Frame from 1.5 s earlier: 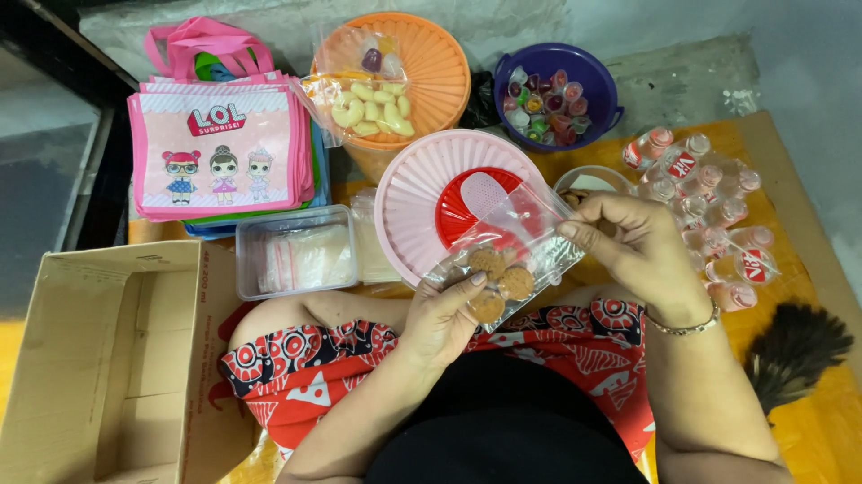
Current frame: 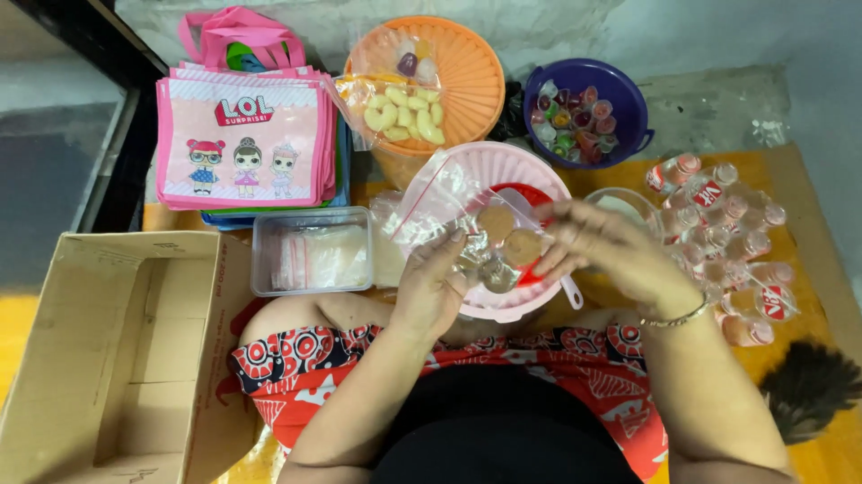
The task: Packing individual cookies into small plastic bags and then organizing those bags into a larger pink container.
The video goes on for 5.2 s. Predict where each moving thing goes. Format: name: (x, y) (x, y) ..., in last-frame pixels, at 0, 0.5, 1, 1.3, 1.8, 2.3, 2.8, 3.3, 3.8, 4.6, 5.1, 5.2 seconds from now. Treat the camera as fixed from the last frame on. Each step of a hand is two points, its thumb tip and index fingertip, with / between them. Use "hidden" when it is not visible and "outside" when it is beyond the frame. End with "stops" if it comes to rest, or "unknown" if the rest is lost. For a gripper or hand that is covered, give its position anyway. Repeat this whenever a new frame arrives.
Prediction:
clear plastic bag of brown cookies: (488, 237) (474, 179) (450, 85) (438, 84) (450, 89) stops
small round red lid: (525, 231) (525, 231) (525, 231) (525, 231) (525, 231) (525, 231) (524, 231) (639, 222) (618, 234) stops
pale pink plastic rice paddle: (539, 242) (539, 242) (539, 242) (539, 242) (539, 242) (537, 235) (546, 234) (730, 223) (647, 237) (607, 195) (607, 196) (620, 194)
left hand: (462, 232)/(471, 226) (450, 161)/(459, 152) (392, 86)/(400, 81) (399, 91)/(388, 72) (384, 116)/(362, 92) (468, 239)/(453, 218) (482, 237)/(468, 218) (554, 263)/(535, 213) (519, 257)/(485, 212) (521, 257)/(487, 218) (520, 269)/(490, 224) (520, 270)/(489, 226)
right hand: (564, 234)/(537, 217) (525, 179)/(524, 170) (482, 79)/(484, 76) (463, 79)/(467, 77) (523, 103)/(522, 94) (549, 265)/(567, 239) (554, 259)/(565, 238) (677, 227)/(689, 226) (640, 251)/(666, 251) (598, 198)/(632, 188) (608, 210)/(638, 188) (621, 215)/(647, 197)

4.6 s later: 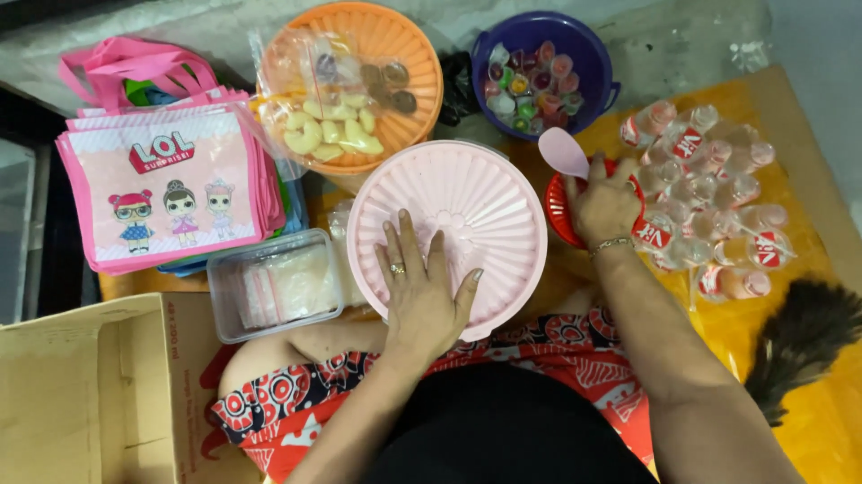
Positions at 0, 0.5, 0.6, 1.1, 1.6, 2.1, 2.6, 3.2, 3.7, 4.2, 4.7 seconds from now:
pale pink plastic rice paddle: (576, 165) (578, 165) (591, 162) (611, 183) stops
left hand: (481, 272)/(439, 233) (485, 281)/(444, 237) (484, 281)/(444, 238) (483, 282)/(444, 238) (474, 279)/(447, 247) (396, 354)/(394, 349) (326, 375)/(320, 370) (381, 331)/(358, 326) (400, 342)/(364, 335) (388, 380)/(360, 370) (413, 354)/(379, 344)
right hand: (564, 175)/(600, 157) (578, 186)/(607, 157) (591, 190)/(617, 166) (598, 226)/(617, 198) (580, 253)/(598, 232) (567, 278)/(579, 257) (564, 279)/(574, 268) (512, 302)/(516, 286) (467, 320)/(475, 309) (466, 380)/(497, 373) (496, 353)/(520, 362)

